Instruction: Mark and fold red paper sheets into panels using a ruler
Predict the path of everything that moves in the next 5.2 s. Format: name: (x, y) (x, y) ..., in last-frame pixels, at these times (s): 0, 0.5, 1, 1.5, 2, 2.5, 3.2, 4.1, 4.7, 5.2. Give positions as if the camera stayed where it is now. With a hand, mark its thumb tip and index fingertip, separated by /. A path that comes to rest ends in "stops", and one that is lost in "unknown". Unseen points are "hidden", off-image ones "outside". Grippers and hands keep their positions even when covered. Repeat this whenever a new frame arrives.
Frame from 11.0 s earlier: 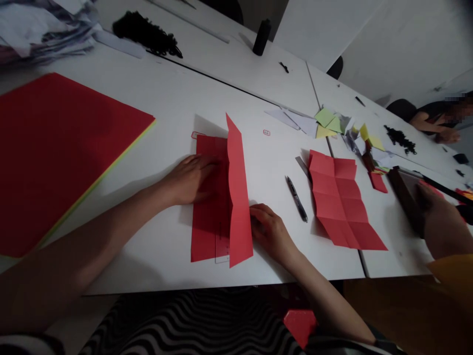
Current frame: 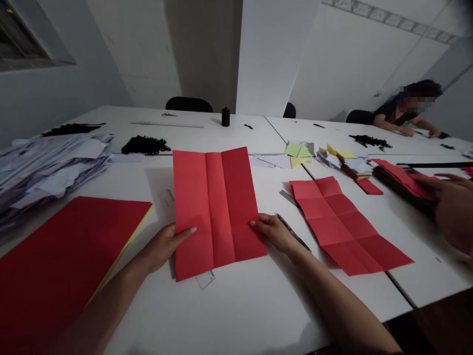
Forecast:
creased red paper sheet: (218, 211) (216, 205) (228, 259) (243, 328) (241, 329) (238, 322) (227, 318) (233, 285) (218, 277) (211, 241)
left hand: (200, 230)/(203, 225) (195, 235)/(198, 222) (183, 250)/(194, 243) (210, 266)/(220, 274) (229, 245)/(230, 246) (233, 249)/(228, 258) (221, 248)/(217, 255) (189, 237)/(192, 228) (196, 237)/(199, 210) (185, 219)/(184, 205)
right hand: (252, 222)/(249, 226) (258, 221)/(251, 221) (267, 221)/(258, 225) (245, 265)/(247, 270) (248, 257)/(245, 263) (252, 252)/(248, 258) (252, 241)/(248, 244) (261, 225)/(263, 231) (258, 219)/(252, 219) (263, 214)/(266, 191)

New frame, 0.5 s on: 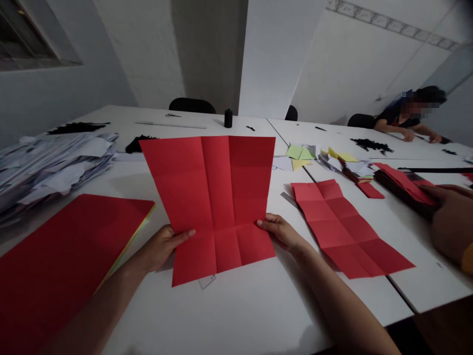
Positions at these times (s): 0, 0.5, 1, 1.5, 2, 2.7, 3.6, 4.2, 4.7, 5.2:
creased red paper sheet: (219, 205) (230, 259) (244, 328) (242, 328) (239, 322) (228, 317) (234, 284) (220, 276) (214, 240) (224, 229)
left hand: (197, 234)/(201, 221) (186, 248)/(196, 242) (212, 265)/(222, 273) (231, 245)/(232, 246) (235, 249)/(230, 257) (223, 247)/(218, 254) (191, 236)/(194, 227) (199, 236)/(201, 210) (189, 217)/(188, 204) (194, 217)/(189, 203)
right hand: (260, 222)/(253, 222) (269, 222)/(260, 225) (247, 265)/(248, 270) (250, 257)/(247, 263) (253, 252)/(249, 258) (253, 241)/(249, 245) (263, 225)/(265, 232) (260, 220)/(254, 220) (265, 215)/(269, 191) (263, 214)/(261, 197)

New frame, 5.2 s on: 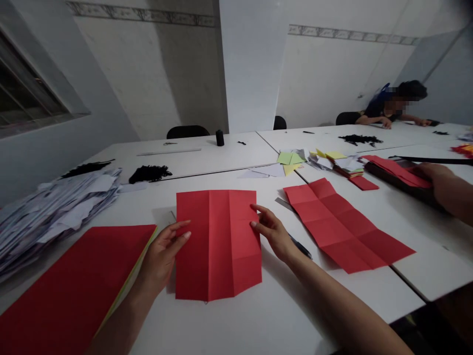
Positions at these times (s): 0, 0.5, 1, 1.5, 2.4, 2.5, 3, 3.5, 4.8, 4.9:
creased red paper sheet: (220, 242) (218, 235) (217, 230) (218, 223) (219, 238) (217, 236) (214, 231) (226, 247) (222, 201) (220, 201)
left hand: (191, 233)/(187, 222) (186, 238)/(182, 224) (185, 231)/(185, 223) (195, 215)/(195, 200) (204, 227)/(206, 233) (199, 225)/(201, 232) (200, 222)/(201, 228) (211, 232)/(214, 239) (200, 208)/(199, 204) (201, 208)/(199, 203)
right hand: (253, 222)/(252, 206) (255, 222)/(252, 214) (253, 220)/(247, 213) (227, 214)/(225, 217) (237, 220)/(230, 222) (241, 214)/(235, 216) (241, 207)/(236, 208) (227, 226)/(225, 230) (249, 190)/(250, 194) (247, 191)/(248, 195)

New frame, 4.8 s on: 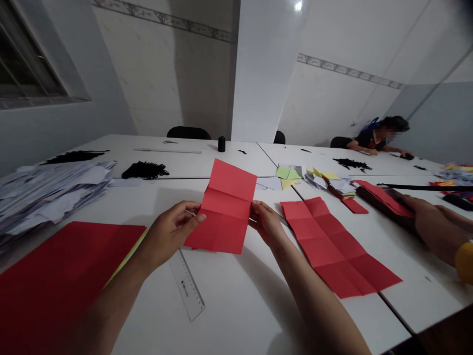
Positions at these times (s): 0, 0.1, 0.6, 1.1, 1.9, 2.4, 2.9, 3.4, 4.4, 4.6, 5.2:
creased red paper sheet: (225, 209) (223, 209) (217, 212) (208, 216) (204, 278) (210, 249) (218, 252) (224, 260) (229, 248) (229, 250) (226, 244)
left hand: (203, 214)/(200, 210) (205, 214)/(200, 208) (198, 209)/(206, 202) (189, 205)/(203, 202) (212, 229)/(221, 219) (199, 221)/(206, 217) (209, 232)/(211, 230) (219, 239)/(221, 248) (221, 235)/(226, 238) (219, 236)/(222, 240) (204, 232)/(209, 235)
right hand: (252, 201)/(252, 205) (250, 202)/(249, 206) (246, 205)/(247, 207) (236, 212)/(239, 205) (241, 229)/(232, 218) (253, 219)/(251, 219) (253, 218)/(251, 221) (234, 239)/(226, 242) (236, 233)/(230, 236) (233, 237)/(228, 239) (249, 227)/(245, 229)

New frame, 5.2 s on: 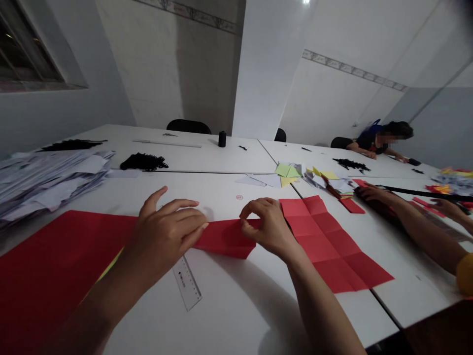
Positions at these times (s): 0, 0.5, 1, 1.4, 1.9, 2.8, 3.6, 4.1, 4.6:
creased red paper sheet: (224, 238) (211, 200) (234, 253) (242, 250) (238, 237) (244, 233) (351, 250) (340, 252) (340, 252)
clear plastic ruler: (184, 274) (184, 274) (184, 274) (184, 274) (184, 274) (184, 274) (184, 274) (184, 274) (183, 251)
smooth red paper sheet: (59, 268) (59, 268) (59, 268) (59, 268) (59, 268) (59, 268) (59, 268) (59, 268) outside
left hand: (202, 225)/(208, 228) (173, 200)/(181, 195) (184, 263)/(205, 269) (216, 279)/(229, 251) (205, 265)/(215, 269) (191, 243)/(200, 230) (168, 233)/(168, 223) (107, 279)/(95, 255) (84, 285)/(47, 310)
right hand: (247, 222)/(243, 223) (271, 193)/(270, 197) (277, 216)/(260, 223) (281, 222)/(269, 221) (277, 226)/(273, 228) (288, 219)/(282, 221) (362, 275)/(384, 262) (249, 353)/(227, 319) (225, 280)/(212, 274)

